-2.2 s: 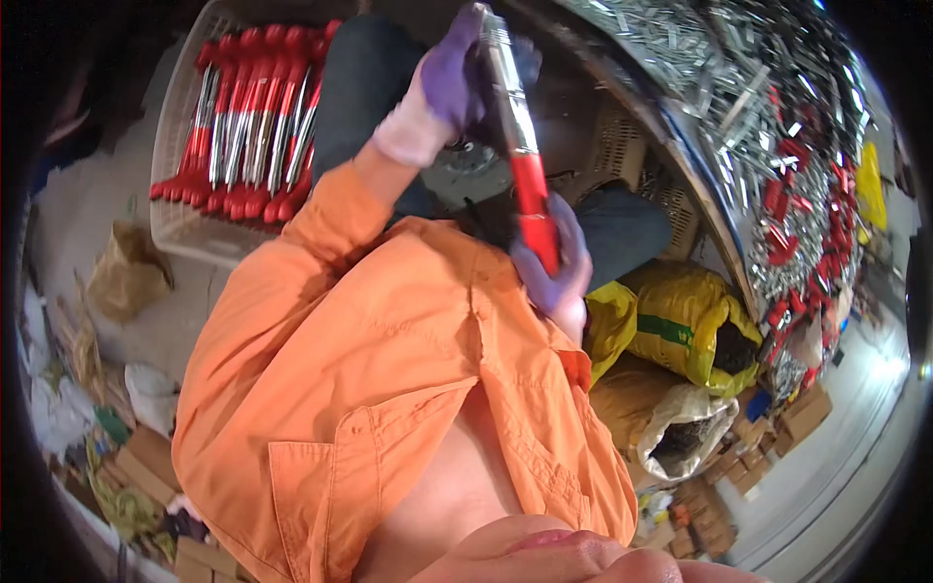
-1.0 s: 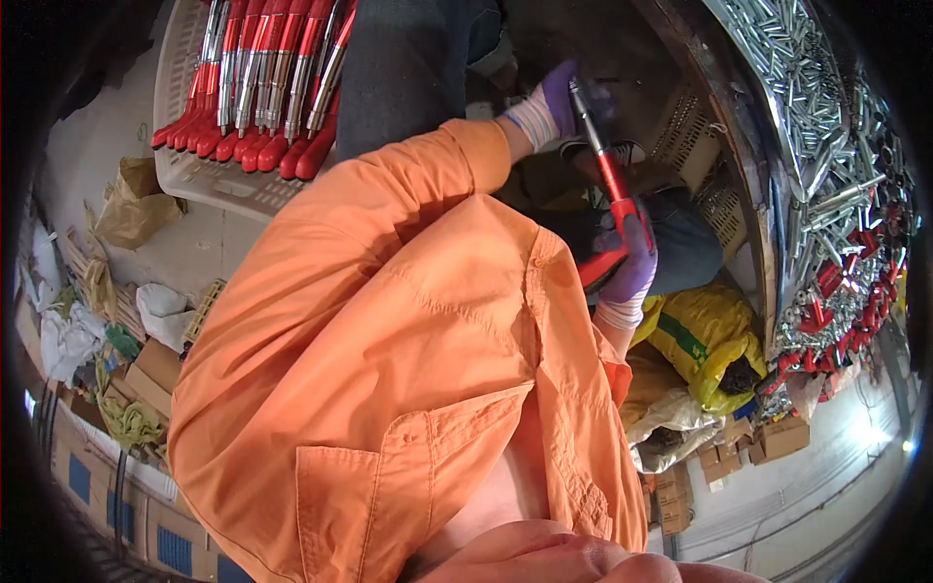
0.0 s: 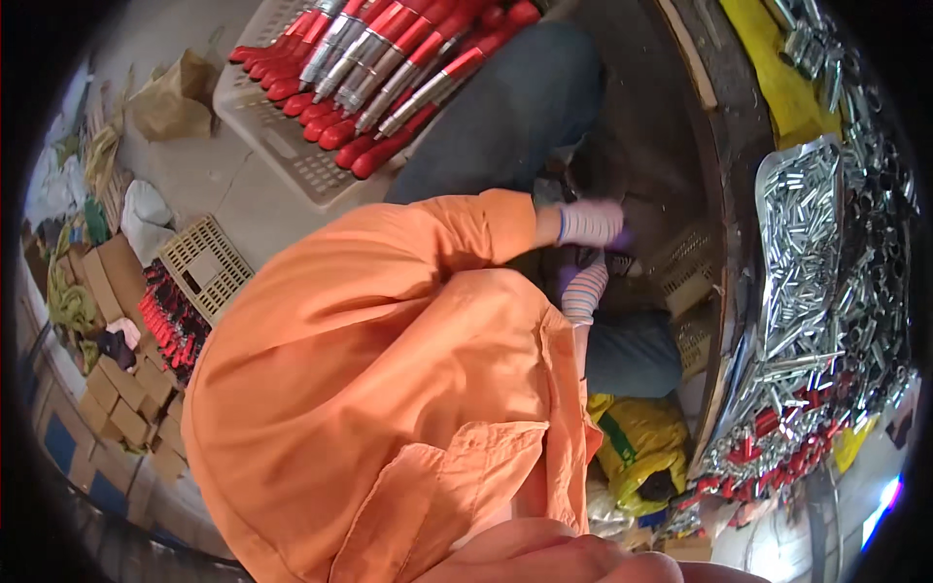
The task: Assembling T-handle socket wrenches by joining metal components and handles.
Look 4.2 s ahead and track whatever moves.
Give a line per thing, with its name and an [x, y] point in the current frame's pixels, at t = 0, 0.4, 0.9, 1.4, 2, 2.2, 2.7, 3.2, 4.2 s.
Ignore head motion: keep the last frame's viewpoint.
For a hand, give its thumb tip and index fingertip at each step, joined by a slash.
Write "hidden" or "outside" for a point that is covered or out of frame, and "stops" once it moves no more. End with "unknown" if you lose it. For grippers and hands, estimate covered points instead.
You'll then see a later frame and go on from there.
red-handled chrome socket wrench: hidden hidden hidden hidden [529, 199] [504, 198] hidden hidden [516, 210]
left hand: [574, 204]/[571, 209] [565, 190]/[561, 194] [573, 196]/[569, 197] [588, 200]/[583, 208] [540, 197]/[539, 202] [550, 194]/[549, 198] [544, 184]/[537, 182] [543, 169]/[542, 171] [570, 180]/[564, 184]
right hand: [544, 234]/[571, 226] [539, 220]/[548, 212] [536, 238]/[549, 229] [544, 240]/[561, 233] [509, 215]/[515, 212] [498, 201]/[509, 192] [522, 212]/[524, 199] [509, 189]/[507, 178] [530, 233]/[539, 225]

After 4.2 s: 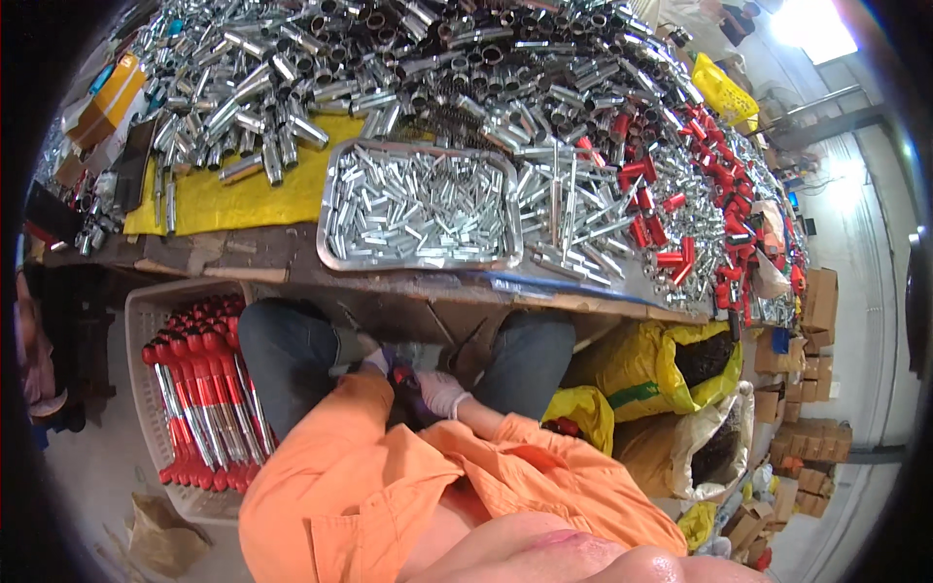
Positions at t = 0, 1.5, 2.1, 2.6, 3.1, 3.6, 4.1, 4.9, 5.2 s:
left hand: [418, 330]/[420, 335] [415, 334]/[414, 334] [411, 342]/[412, 345] [409, 352]/[406, 353] [408, 348]/[404, 349] [415, 350]/[414, 350] [411, 346]/[412, 350] [421, 360]/[421, 365] [431, 358]/[429, 362]
right hand: [412, 389]/[416, 378] [403, 367]/[407, 354] [409, 370]/[404, 366] [398, 390]/[401, 380] [399, 394]/[402, 388] [411, 390]/[414, 389] [418, 406]/[424, 385] [411, 401]/[410, 394] [418, 401]/[417, 393]

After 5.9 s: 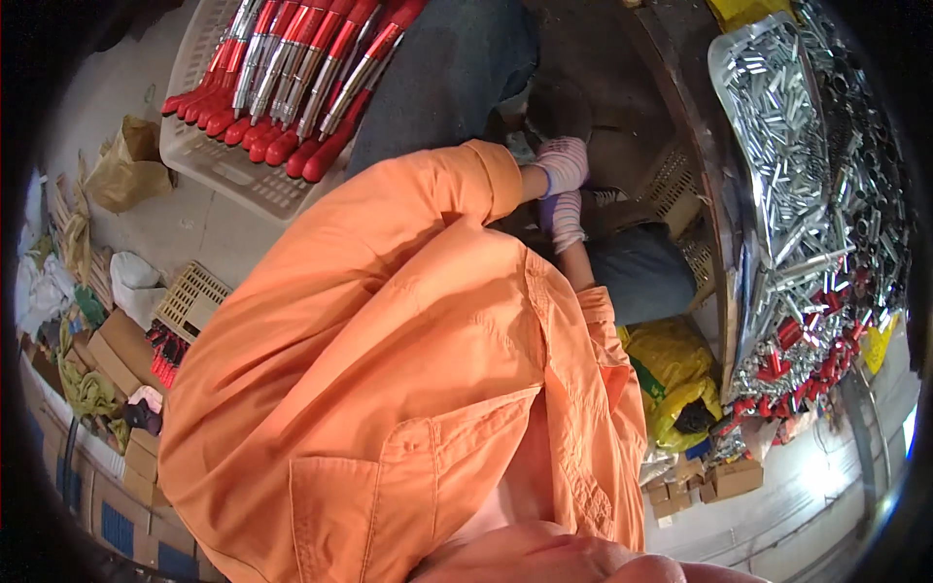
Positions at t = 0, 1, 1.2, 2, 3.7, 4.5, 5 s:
left hand: [564, 155]/[558, 158] [557, 155]/[556, 149] [570, 157]/[567, 154] [508, 114]/[517, 117] [592, 163]/[588, 162] [592, 160]/[585, 160] [577, 159]/[576, 161]
right hand: [525, 177]/[530, 166] [503, 197]/[513, 186] [517, 203]/[519, 189] [537, 218]/[542, 195] [540, 188]/[545, 183] [548, 184]/[549, 179] [534, 180]/[533, 172]

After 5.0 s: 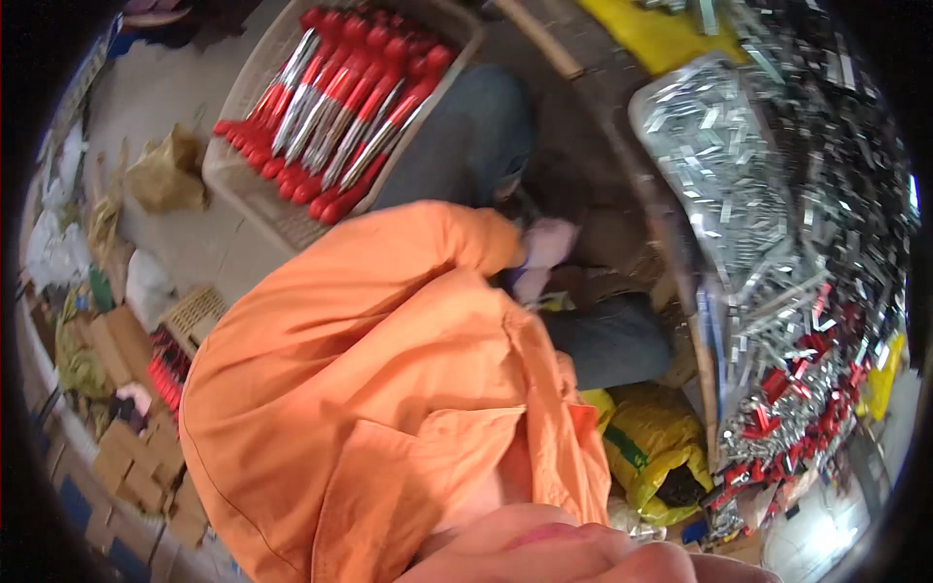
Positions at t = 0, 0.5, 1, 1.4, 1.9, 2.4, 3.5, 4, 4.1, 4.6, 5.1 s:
red-handled chrome socket wrench: hidden hidden hidden hidden hidden hidden [579, 282] [259, 91] [277, 87] [265, 96] [266, 98]
left hand: [563, 234]/[563, 236] [561, 211]/[555, 213] [568, 215]/[563, 218] [559, 221]/[559, 217] [544, 217]/[542, 217] [555, 224]/[553, 221] [577, 251]/[585, 233] [291, 66]/[291, 61] [286, 59]/[282, 58] [265, 100]/[261, 103] [275, 100]/[267, 105]
right hand: [525, 254]/[525, 247] [530, 232]/[530, 219] [530, 231]/[529, 221] [510, 236]/[521, 225] [510, 260]/[519, 248] [525, 253]/[524, 242] [559, 311]/[574, 283] [555, 268]/[551, 253] [546, 259]/[545, 251] [552, 221]/[557, 221] [512, 228]/[515, 229]

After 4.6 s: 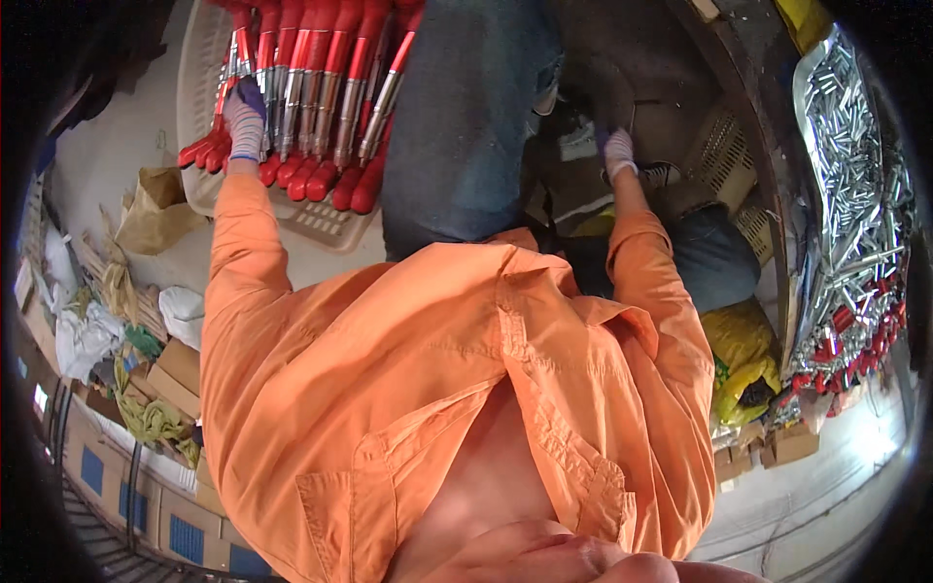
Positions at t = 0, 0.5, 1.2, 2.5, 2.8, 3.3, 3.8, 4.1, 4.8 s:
narrow chrome tube: hidden hidden hidden hidden hidden [882, 208] [754, 301] [679, 293] [713, 317]
thin steel rod: hidden hidden hidden hidden hidden [892, 329] [793, 348] [715, 304] hidden
left hand: [244, 81]/[241, 84] [256, 76]/[247, 84] [273, 64]/[267, 58] [678, 150]/[725, 132] unknown
right hand: [610, 138]/[614, 137] [569, 150]/[572, 150] [608, 136]/[610, 128] [618, 192]/[624, 173] [733, 261]/[746, 250] [893, 328]/[894, 316] [782, 336]/[799, 329] [759, 302]/[771, 283] [761, 341]/[782, 308]

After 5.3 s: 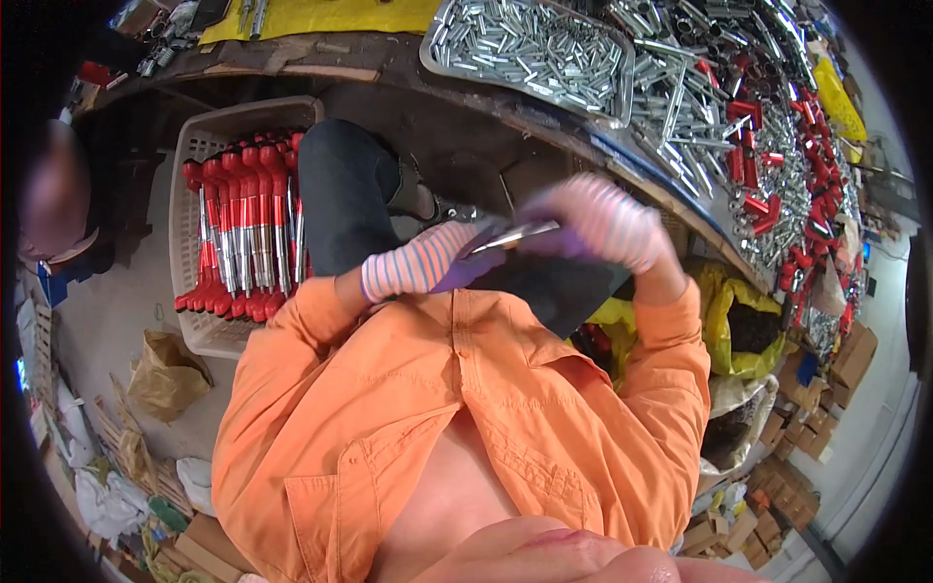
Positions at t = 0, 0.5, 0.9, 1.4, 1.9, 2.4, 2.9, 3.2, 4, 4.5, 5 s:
narrow chrome tube: [510, 238] [484, 201] [518, 58] [510, 62] [512, 204] [539, 214] [524, 211] [500, 202] [488, 215] [456, 256] [454, 230]
wide chrome socket sleeve: hidden hidden hidden hidden hidden hidden hidden [730, 127] [573, 228] [494, 255] [495, 222]
left hand: [495, 251]/[499, 224] [466, 229]/[473, 210] [502, 74]/[499, 51] [489, 82]/[472, 66] [521, 186]/[527, 214] [518, 219]/[520, 210] [501, 215]/[501, 218] [485, 216]/[487, 207] [462, 223]/[462, 212] [486, 287]/[489, 220] [477, 244]/[470, 225]
right hand: [544, 206]/[531, 175] [660, 65]/[665, 41] [657, 38]/[665, 19] [633, 139]/[628, 114] [565, 187]/[549, 181] [579, 215]/[581, 189] [741, 48]/[740, 36] [760, 125]/[757, 118] [605, 252]/[601, 222] [523, 223]/[503, 238] [532, 177]/[528, 164]

